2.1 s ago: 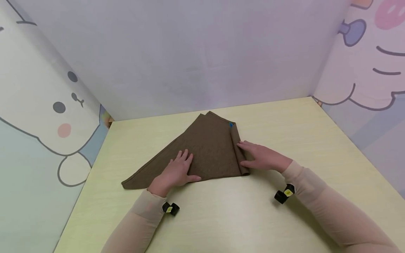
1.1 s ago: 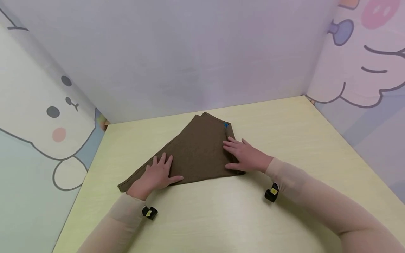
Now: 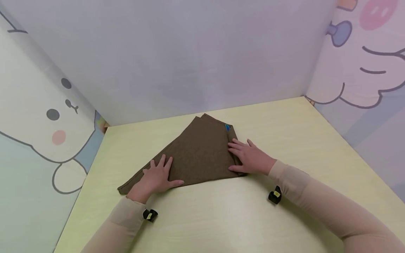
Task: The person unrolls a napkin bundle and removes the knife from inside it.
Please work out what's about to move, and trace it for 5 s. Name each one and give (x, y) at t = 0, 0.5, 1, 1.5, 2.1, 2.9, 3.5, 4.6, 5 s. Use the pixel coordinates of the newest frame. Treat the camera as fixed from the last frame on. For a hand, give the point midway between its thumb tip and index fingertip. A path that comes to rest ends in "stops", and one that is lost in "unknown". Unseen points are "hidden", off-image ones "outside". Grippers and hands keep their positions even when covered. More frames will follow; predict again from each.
iridescent table knife: hidden hidden (230, 128) (231, 128) (232, 129) (234, 129) (236, 130) (240, 132) (242, 132)
left hand: (175, 171) (175, 171) (175, 171) (175, 171) (175, 171) (175, 171) (175, 171) (176, 172) (196, 168)

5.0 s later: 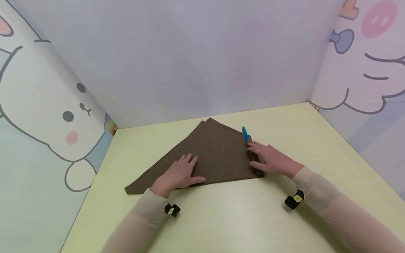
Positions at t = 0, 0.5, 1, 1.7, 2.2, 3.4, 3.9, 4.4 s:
iridescent table knife: (246, 136) (245, 136) (245, 136) (247, 137) (248, 137) (252, 137) (254, 137) (256, 137)
left hand: (200, 169) (220, 168) unknown
right hand: (251, 157) (245, 159) (247, 158) (252, 156) (252, 156) (257, 155) (259, 154) (261, 154)

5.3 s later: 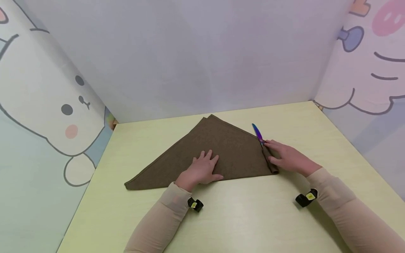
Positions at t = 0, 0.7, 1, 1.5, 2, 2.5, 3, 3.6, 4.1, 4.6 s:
right hand: (269, 151) (271, 151) (269, 152) (261, 159) (264, 158) (265, 157) (268, 155) (271, 154) stops

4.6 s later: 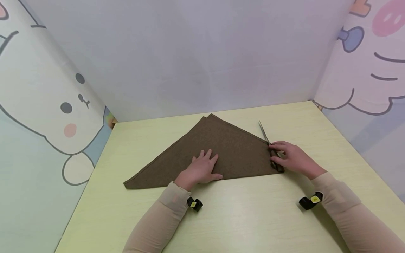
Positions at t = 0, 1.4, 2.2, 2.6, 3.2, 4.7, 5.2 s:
right hand: (273, 153) (279, 152) (276, 161) (277, 161) (279, 159) (287, 158) (288, 158)

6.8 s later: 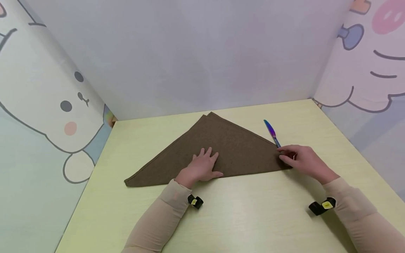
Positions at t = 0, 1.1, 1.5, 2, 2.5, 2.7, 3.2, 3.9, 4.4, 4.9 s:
right hand: (282, 156) (305, 151) (310, 155) (311, 158) (308, 153) (301, 152) (287, 154) (286, 158) (286, 159) (289, 158)

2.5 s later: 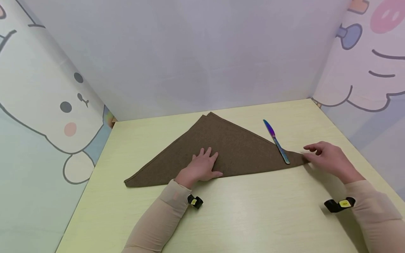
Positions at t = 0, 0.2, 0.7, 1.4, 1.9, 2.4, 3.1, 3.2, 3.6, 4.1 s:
iridescent table knife: (277, 141) (277, 141) (277, 141) (276, 141) (275, 141) (272, 140) (272, 139) (272, 139) (273, 136) (280, 128)
right hand: (307, 153) (300, 151) (286, 153) (286, 157) (285, 158) (289, 158) (289, 152) (289, 152) (290, 149) (294, 143)

